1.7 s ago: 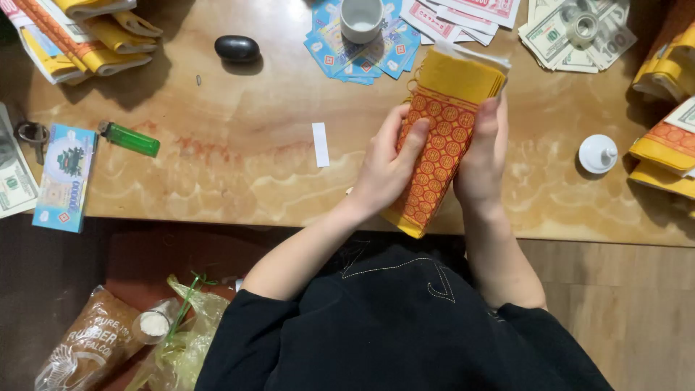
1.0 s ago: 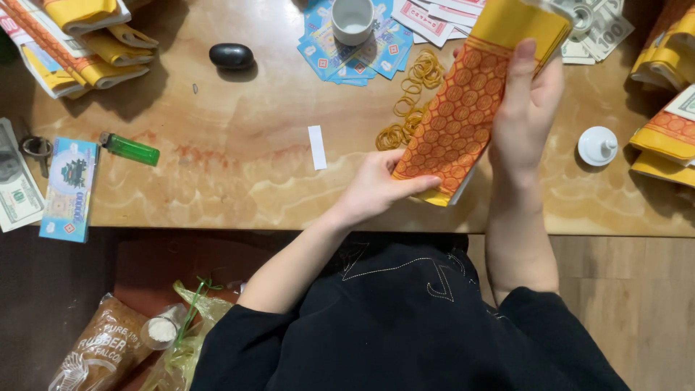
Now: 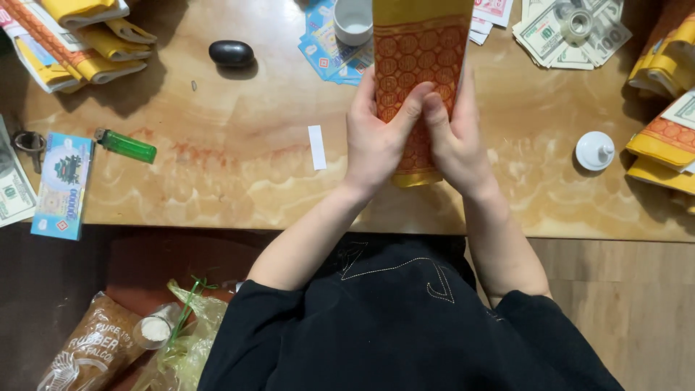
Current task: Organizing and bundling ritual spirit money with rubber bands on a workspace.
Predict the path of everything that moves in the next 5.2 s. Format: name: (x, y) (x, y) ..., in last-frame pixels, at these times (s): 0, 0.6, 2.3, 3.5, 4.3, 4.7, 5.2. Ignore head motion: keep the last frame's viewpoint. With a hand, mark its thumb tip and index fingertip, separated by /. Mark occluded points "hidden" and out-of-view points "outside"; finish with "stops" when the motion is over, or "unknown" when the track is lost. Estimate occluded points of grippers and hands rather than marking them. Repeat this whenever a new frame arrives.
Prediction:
folded yellow and red patterned joss paper stack: (421, 71) (371, 94) (366, 62) (371, 72) (383, 76) (392, 77) (444, 91)
imitation hundred-dollar notes: hidden hidden hidden (571, 21) (555, 50) (571, 54) (586, 61)
left hand: (423, 92)/(410, 60) (369, 52)/(376, 40) (369, 82)/(372, 71) (375, 92)/(377, 79) (386, 97)/(386, 83) (395, 99)/(396, 84) (447, 130)/(448, 99)
right hand: (457, 93)/(448, 50) (395, 155)/(405, 105) unknown

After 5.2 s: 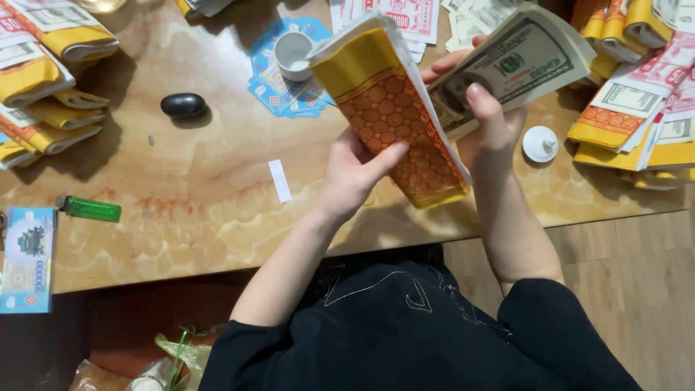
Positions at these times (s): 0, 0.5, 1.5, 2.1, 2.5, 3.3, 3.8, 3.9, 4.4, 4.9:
folded yellow and red patterned joss paper stack: (391, 112) (392, 122) (343, 88) (339, 62) (351, 54) (218, 111) (190, 121) (189, 122) (195, 124) (197, 122)
imitation hundred-dollar notes: (508, 72) (518, 75) (521, 78) (381, 119) (384, 118) (223, 136) (193, 147) (188, 146) (193, 145) (197, 144)
small white ceramic cup: (294, 54) (294, 54) (294, 54) (294, 54) (294, 54) (294, 54) (276, 57) (264, 72) (276, 73) (263, 67)
left hand: (400, 147)/(396, 118) (395, 147)/(401, 137) (356, 109)/(347, 92) (341, 102)/(362, 89) (338, 101)/(362, 80) (200, 135)/(197, 107) (174, 147)/(172, 118) (168, 147)/(166, 118) (176, 142)/(177, 116) (179, 141)/(181, 115)
right hand: (474, 92)/(482, 39) (491, 88)/(501, 33) (535, 53)/(519, 64) (386, 118)/(409, 54) (387, 116)/(410, 63) (369, 41)/(368, 38) (278, 75)/(259, 39) (280, 99)/(245, 73) (306, 87)/(278, 61) (293, 91)/(270, 75)

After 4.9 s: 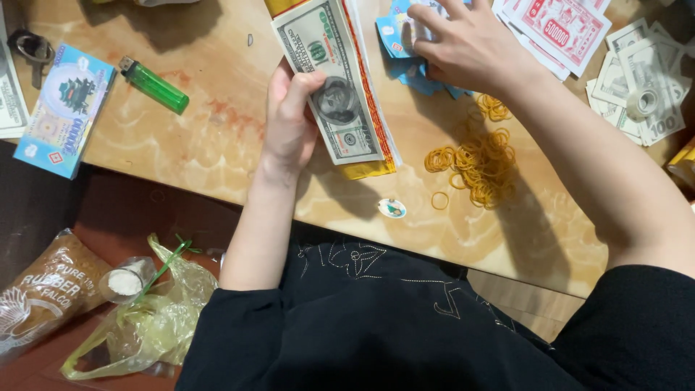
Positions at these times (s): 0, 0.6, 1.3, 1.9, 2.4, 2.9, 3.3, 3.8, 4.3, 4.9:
folded yellow and red patterned joss paper stack: (342, 60) (400, 70) (399, 62) (390, 61) (392, 61) (380, 65) (428, 77) (439, 90) (480, 55) (436, 76)
imitation hundred-dollar notes: (329, 84) (379, 78) (377, 74) (374, 73) (373, 73) (356, 59) (396, 89) (412, 93) (465, 100) (425, 107)
blue spirit money notes: hidden (438, 70) (423, 12) (428, 7) (417, 4) (485, 42) (466, 50) (478, 53) hidden hidden
red and white 500000 spirit note: (561, 24) (561, 24) (561, 24) (561, 24) (561, 24) (561, 24) (561, 24) (561, 24) (561, 24) (542, 10)
small white ceramic cup: (420, 29) hidden hidden hidden hidden (421, 2) stops
left hand: (316, 72)/(326, 43) (367, 53)/(380, 49) (365, 51)/(386, 50) (358, 52)/(378, 49) (359, 56)/(372, 55) (349, 46)/(362, 32) (388, 81)/(411, 59) (404, 91)/(433, 48) (450, 106)/(446, 46) (426, 100)/(431, 65)
right hand: (428, 69)/(419, 41) (434, 34)/(439, 27) outside (419, 32)/(432, 13) outside (526, 40)/(521, 11) (459, 100)/(467, 84) (453, 124)/(458, 104) (499, 87)/(522, 60) (542, 58)/(558, 7)

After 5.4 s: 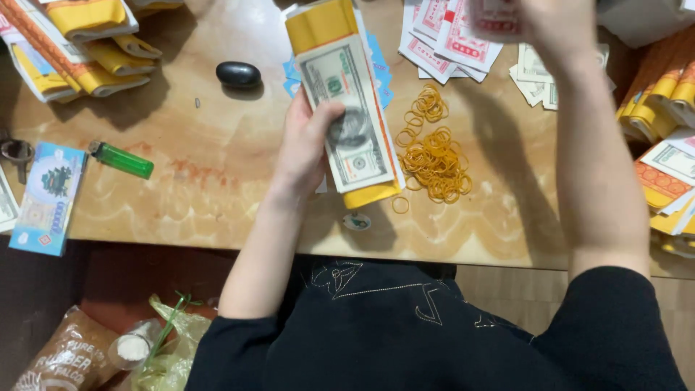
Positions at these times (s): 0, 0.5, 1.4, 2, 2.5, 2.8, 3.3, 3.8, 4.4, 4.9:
folded yellow and red patterned joss paper stack: (343, 98) (397, 108) (401, 119) (407, 115) (441, 98) (450, 100) (307, 88) (364, 113) (455, 134) (450, 138)
imitation hundred-dollar notes: (346, 114) (386, 109) (390, 91) (392, 94) (434, 106) (447, 105) (305, 83) (362, 113) (446, 134) (449, 121)
red and white 500000 spirit note: (496, 16) (454, 157) (425, 147) (416, 146) (438, 140) (452, 139) (329, 116) (371, 152) (448, 174) (450, 166)
yellow rubber band: hidden hidden hidden hidden hidden hidden (435, 97) (462, 91) hidden hidden
left hand: (341, 105)/(343, 79) (393, 113)/(397, 80) (387, 120)/(396, 96) (397, 125)/(400, 92) (415, 124)/(388, 79) (424, 137)/(394, 85) (310, 119)/(304, 99) (350, 142)/(358, 116) (427, 157)/(439, 137) (430, 150)/(440, 143)
right hand: outside (470, 129)/(445, 88) (458, 137)/(456, 91) (461, 114)/(454, 102) (436, 137)/(444, 107) (444, 128)/(447, 112) (437, 100)/(443, 96) (459, 94)/(464, 91) (478, 135)/(471, 122) (456, 143)/(455, 122)

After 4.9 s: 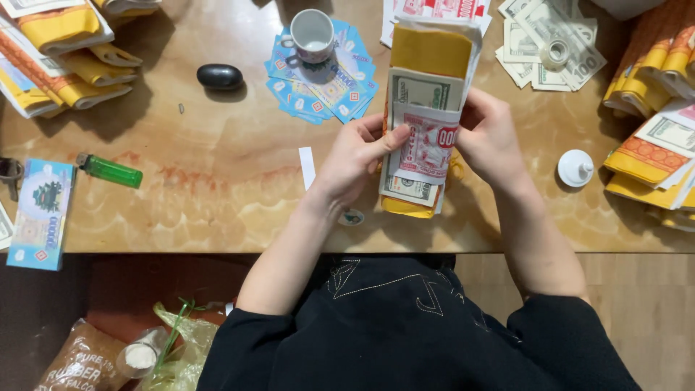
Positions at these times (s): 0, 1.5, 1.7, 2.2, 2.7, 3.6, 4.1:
folded yellow and red patterned joss paper stack: (427, 117) (386, 33) (385, 31) (443, 81) (521, 35) (432, 57) (457, 49)
imitation hundred-dollar notes: (424, 100) hidden hidden hidden (544, 34) (447, 16) outside
red and white 500000 spirit note: (429, 146) hidden hidden hidden (492, 61) (431, 74) (460, 58)
yellow rubber band: hidden (429, 74) (432, 68) (451, 32) (443, 33) (431, 36) (429, 58)
left hand: (403, 131)/(417, 123) (420, 96)/(411, 88) (425, 93)/(412, 86) (391, 149)/(423, 55) (315, 57)/(384, 15) (400, 27)/(422, 27) (425, 78)/(413, 21)
right hand: (434, 122)/(432, 101) (428, 97)/(432, 83) (430, 94)/(434, 82) (454, 69)/(462, 55) (527, 48)/(560, 11) (459, 55)/(461, 33) (504, 14)/(495, 34)

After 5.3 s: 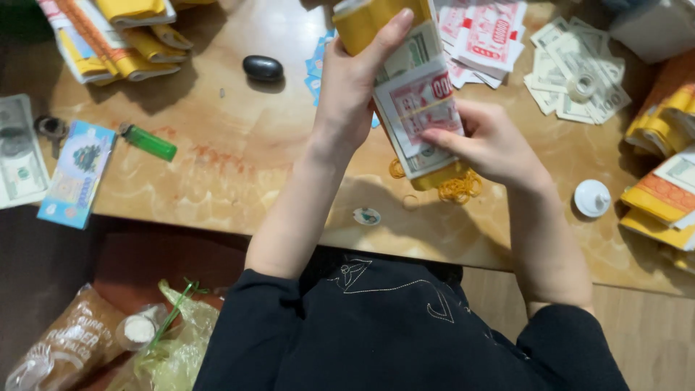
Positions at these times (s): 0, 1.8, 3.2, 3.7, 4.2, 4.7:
folded yellow and red patterned joss paper stack: (407, 87) hidden (81, 10) stops
imitation hundred-dollar notes: (410, 63) hidden (81, 35) stops
red and white 500000 spirit note: (424, 106) hidden hidden outside stops
left hand: (400, 23)/(409, 18) (426, 89)/(441, 66) (394, 173)/(402, 167) (403, 162)/(412, 155) (463, 28)/(477, 14) (430, 147)/(464, 160)
right hand: (428, 135)/(420, 123) (659, 384)/outside unknown

